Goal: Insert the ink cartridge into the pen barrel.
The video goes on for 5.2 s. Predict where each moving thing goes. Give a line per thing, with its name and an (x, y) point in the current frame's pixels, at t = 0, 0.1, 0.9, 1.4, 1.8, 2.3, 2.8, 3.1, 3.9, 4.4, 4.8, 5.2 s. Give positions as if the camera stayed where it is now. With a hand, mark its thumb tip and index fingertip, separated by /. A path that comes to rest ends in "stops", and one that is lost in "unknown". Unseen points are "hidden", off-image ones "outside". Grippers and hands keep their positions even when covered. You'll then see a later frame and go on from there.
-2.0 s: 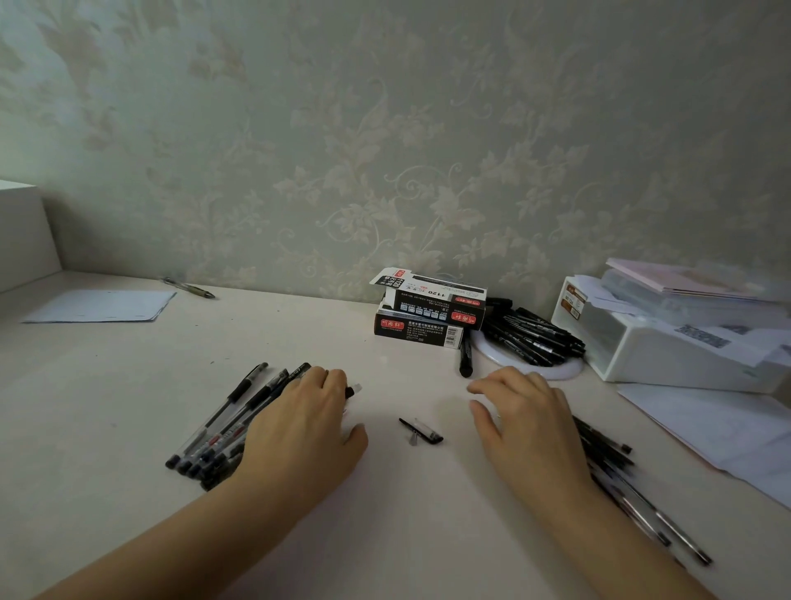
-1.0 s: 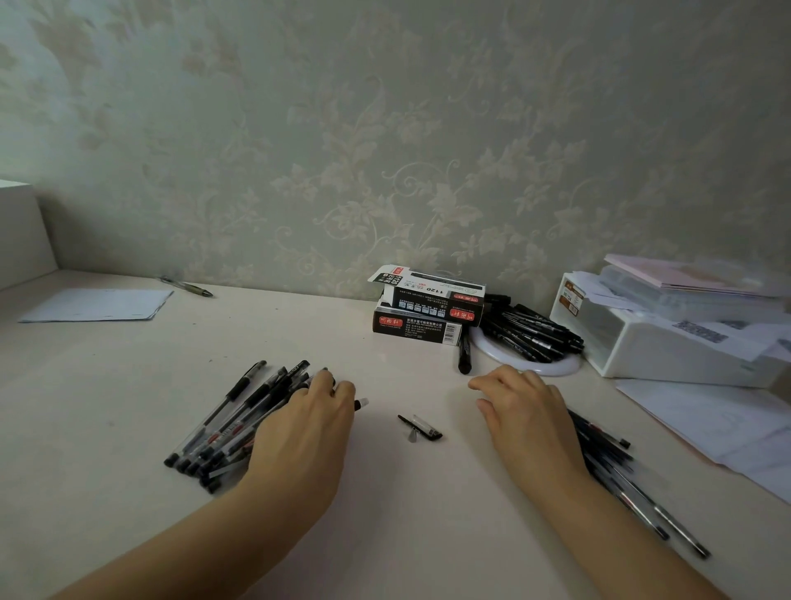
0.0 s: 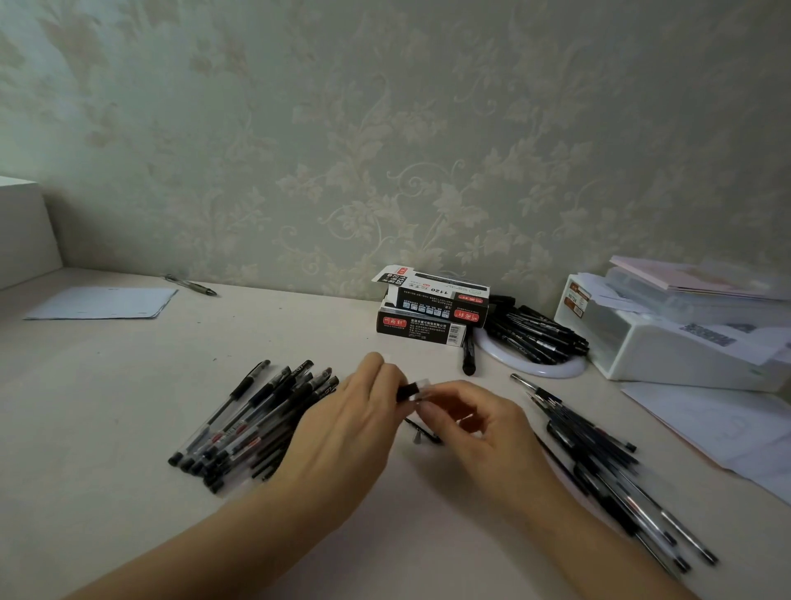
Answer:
clear pen barrel with black grip: (407, 392) (410, 393) (398, 399) (402, 398) (402, 400) (393, 389) (390, 406) (395, 410) (406, 413) (398, 413) (400, 410) (383, 403)
thin black ink cartridge: hidden hidden (480, 380) (473, 380) (465, 383) (414, 378) (412, 399) (417, 404) hidden hidden hidden hidden
small silver pen tip cone: (418, 438) (418, 438) (418, 438) (418, 438) (418, 438) (424, 419) (431, 401) (428, 402) (424, 414) (417, 411) (425, 409) (408, 400)
left hand: (415, 398)/(395, 400) (421, 401)/(400, 404) (406, 400)/(408, 391) (415, 401)/(418, 392) (411, 402)/(415, 396) (408, 395)/(399, 405) (406, 405)/(399, 411) (411, 412)/(407, 412) (418, 413)/(422, 413) (418, 416)/(421, 410) (419, 415)/(419, 410) (394, 399)/(399, 398)
right hand: (419, 406)/(412, 399) (418, 405)/(408, 397) (491, 370)/(473, 377) (483, 370)/(465, 376) (470, 372)/(457, 380) (404, 434)/(411, 414) (430, 408)/(429, 407) (429, 405)/(428, 396) (429, 396)/(425, 424) (418, 404)/(418, 418) (436, 390)/(426, 421) (421, 427)/(428, 425)

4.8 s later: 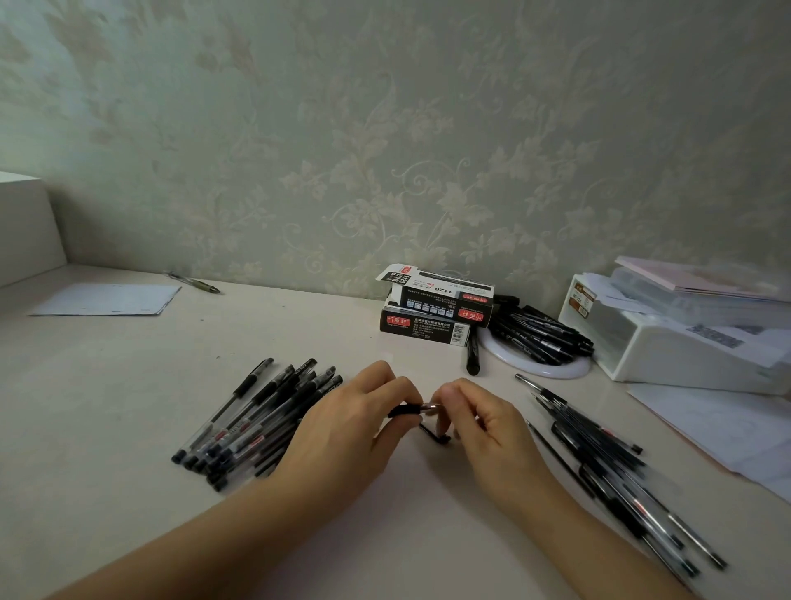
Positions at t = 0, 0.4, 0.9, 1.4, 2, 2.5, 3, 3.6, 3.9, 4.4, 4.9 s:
clear pen barrel with black grip: (404, 409) (387, 402) (397, 415) (395, 415) (398, 412) (290, 356) (289, 373) hidden hidden hidden hidden
small silver pen tip cone: (430, 408) (412, 399) hidden hidden hidden hidden hidden hidden hidden hidden hidden
clear pen cap with black clip: (434, 432) (429, 428) (431, 412) (433, 414) (435, 411) (302, 347) (301, 365) hidden hidden hidden hidden
clear pen barrel with black grip: hidden hidden hidden hidden hidden hidden hidden hidden (553, 396) (556, 389) (461, 337)
clear pen cap with black clip: hidden hidden hidden hidden hidden hidden hidden (528, 381) (531, 383) (537, 377) (448, 307)
left hand: (424, 414)/(423, 409) (398, 398)/(403, 397) (411, 411)/(421, 406) (414, 414)/(413, 418) (417, 406)/(418, 411) (281, 346)/(281, 344) (280, 355)/(276, 359) (410, 420)/(412, 425) (400, 410)/(402, 418) (425, 430)/(431, 437) (410, 423)/(420, 421)
right hand: (441, 390)/(431, 420) (425, 427)/(432, 425) (432, 414)/(426, 408) (428, 418)/(423, 411) (429, 417)/(425, 409) (439, 401)/(434, 395) (440, 403)/(434, 398) (548, 371)/(542, 362) (565, 399)/(566, 401) (568, 393)/(569, 390) (461, 349)/(460, 329)

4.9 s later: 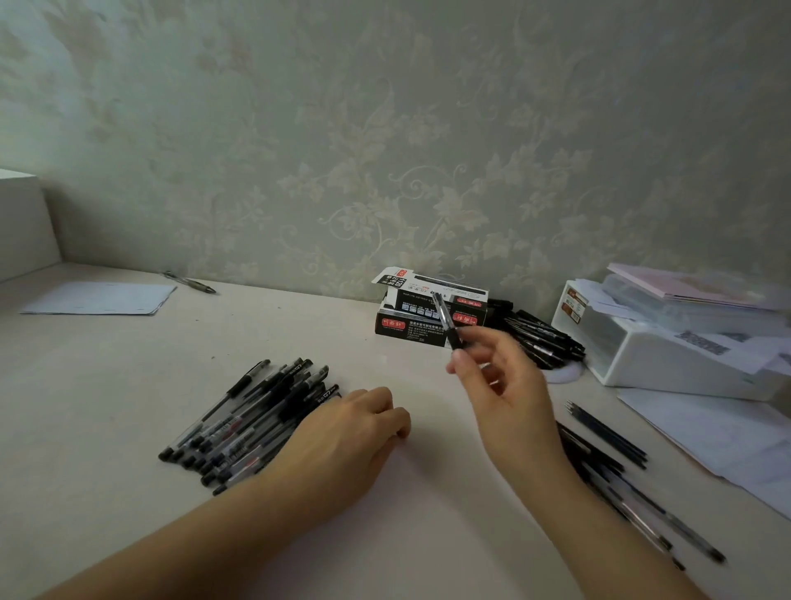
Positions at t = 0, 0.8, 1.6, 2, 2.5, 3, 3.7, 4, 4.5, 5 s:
clear pen barrel with black grip: (455, 341) (420, 401) (398, 413) (383, 405) (392, 405) (393, 408) (401, 409) (399, 412) (397, 410) (404, 403)
clear pen cap with black clip: (442, 312) (456, 389) (428, 406) (440, 399) (421, 419) hidden hidden hidden hidden (416, 413)
small silver pen tip cone: hidden hidden hidden (406, 399) (412, 402) (412, 411) (419, 409) (416, 412) (416, 407) (429, 397)
left hand: (403, 425)/(413, 424) (412, 402)/(410, 395) (417, 417)/(388, 421) (411, 412)/(360, 416) (401, 408)/(388, 407) (404, 411)/(397, 404) (409, 410)/(405, 410) (411, 415)/(408, 410) (408, 410)/(408, 408) (404, 403)/(421, 387)
right hand: (455, 353)/(454, 333) (441, 380)/(417, 392) (414, 404)/(411, 413) (429, 394)/(427, 397) (414, 427)/(408, 428) (413, 401)/(410, 411) (419, 393)/(417, 402) (415, 407)/(413, 403) (416, 406)/(412, 402) (428, 393)/(424, 393)

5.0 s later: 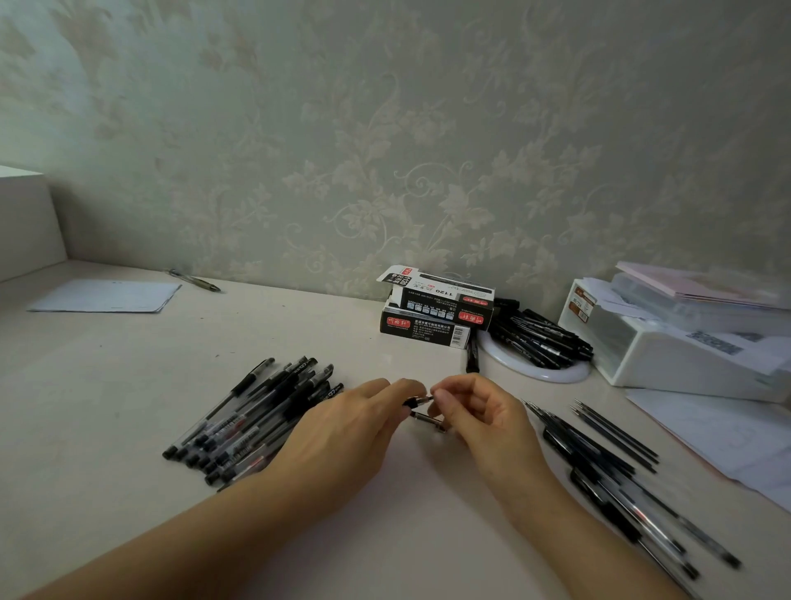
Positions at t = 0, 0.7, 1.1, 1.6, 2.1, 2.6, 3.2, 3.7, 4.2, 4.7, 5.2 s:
clear pen barrel with black grip: (410, 402) hidden hidden (414, 397) (400, 395) (367, 371) (362, 413) (370, 405) (442, 406) (404, 398) (406, 400)
small silver pen tip cone: (435, 396) hidden hidden (429, 428) stops
thin black ink cartridge: (425, 398) hidden hidden (426, 393) (521, 396) hidden hidden hidden (537, 450) hidden hidden
left hand: (410, 403)/(428, 386) (403, 402)/(432, 375) (403, 404)/(431, 377) (411, 401)/(437, 369) (399, 395)/(414, 376) (364, 370)/(365, 371) (351, 406)/(347, 400) (335, 412)/(351, 398) (433, 414)/(423, 413) (412, 400)/(409, 392) (414, 401)/(412, 395)
right hand: (434, 393)/(430, 392) (434, 418)/(430, 419) (424, 428)/(421, 429) (432, 389)/(426, 389) (539, 346)/(532, 354) (495, 402)/(493, 402) (441, 405)/(436, 411) (436, 415)/(428, 421) (408, 426)/(406, 436) (489, 371)/(470, 381) (486, 369)/(468, 379)

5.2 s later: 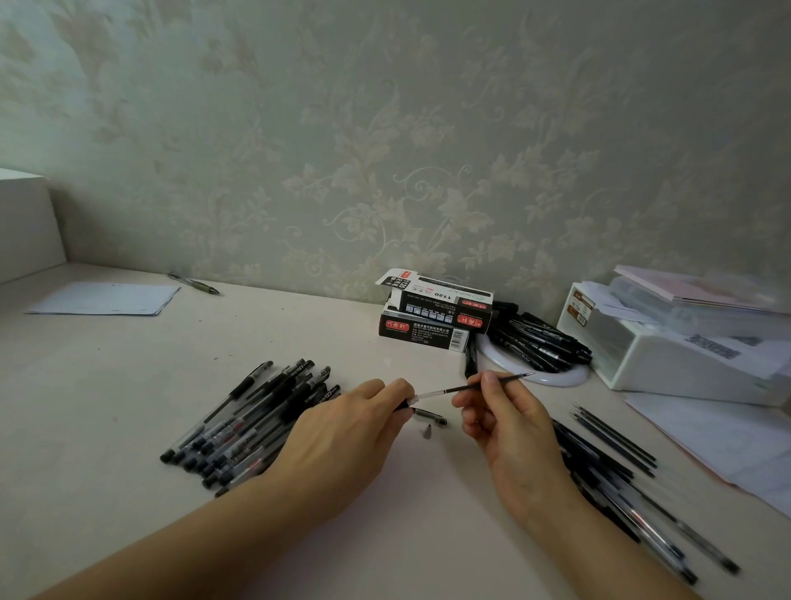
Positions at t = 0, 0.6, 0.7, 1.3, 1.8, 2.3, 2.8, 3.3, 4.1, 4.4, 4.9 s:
clear pen barrel with black grip: (404, 403) (402, 406) (402, 408) (399, 392) (409, 415) (410, 418) (408, 418) (410, 419) (408, 415) (397, 404) (384, 407)
small silver pen tip cone: (428, 432) (428, 432) (428, 432) (427, 421) (426, 412) (428, 415) (423, 417) (426, 418) (424, 415) (422, 401) (410, 405)
thin black ink cartridge: (473, 386) (471, 386) (470, 388) (419, 383) hidden hidden hidden hidden hidden hidden hidden
left hand: (412, 405)/(410, 399) (410, 405)/(410, 401) (410, 408)/(410, 403) (409, 397)/(410, 388) (409, 413)/(427, 395) (414, 420)/(429, 405) (415, 420)/(420, 416) (419, 421)/(424, 417) (419, 419)/(420, 416) (408, 405)/(410, 404) (398, 403)/(401, 403)
right hand: (484, 373)/(466, 383) (483, 373)/(466, 383) (483, 373)/(466, 384) (414, 415)/(431, 406) (429, 409)/(434, 417) (427, 417)/(428, 409) (424, 413)/(419, 421) (425, 404)/(425, 433) (425, 408)/(425, 433) (450, 387)/(441, 404) (433, 405)/(432, 415)

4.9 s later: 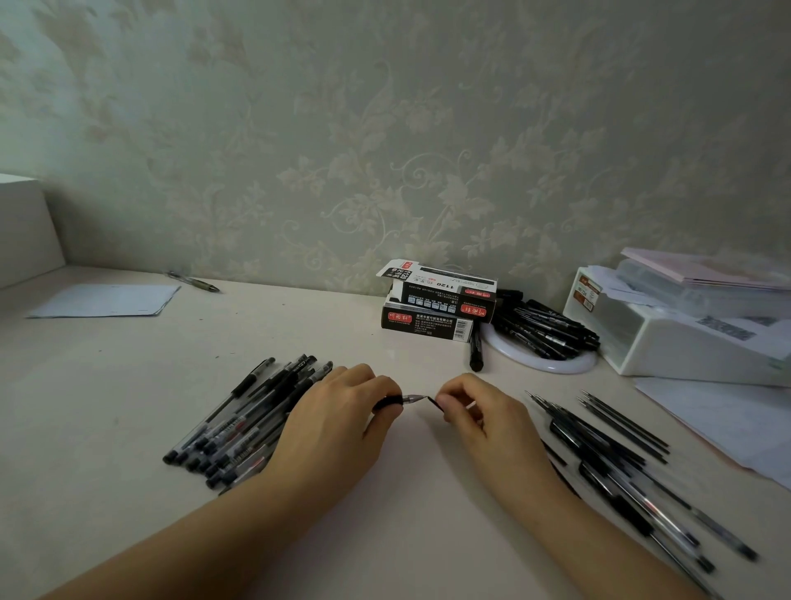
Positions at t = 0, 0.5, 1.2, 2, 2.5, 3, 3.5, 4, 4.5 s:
clear pen barrel with black grip: (388, 401) (388, 402) (401, 414) (301, 349) (297, 370) hidden hidden hidden hidden
clear pen cap with black clip: (441, 406) (452, 396) (438, 414) (317, 342) (308, 364) hidden hidden hidden hidden
capped clear pen with black grip: hidden hidden hidden hidden (635, 487) (596, 452) (561, 421) (502, 434) (404, 411)
left hand: (402, 396)/(405, 396) (403, 397)/(406, 391) (422, 412)/(425, 407) (301, 337)/(303, 335) (294, 359)/(296, 362) (424, 415)/(421, 415) (402, 415)/(403, 423) (422, 400)/(398, 426) (422, 409)/(415, 420)
right hand: (438, 397)/(437, 407) (446, 400)/(440, 389) (421, 422)/(421, 412) (437, 393)/(433, 382) (435, 398)/(430, 391) (548, 404)/(553, 412) (567, 423)/(576, 436) (467, 362)/(468, 354) (419, 399)/(414, 406)

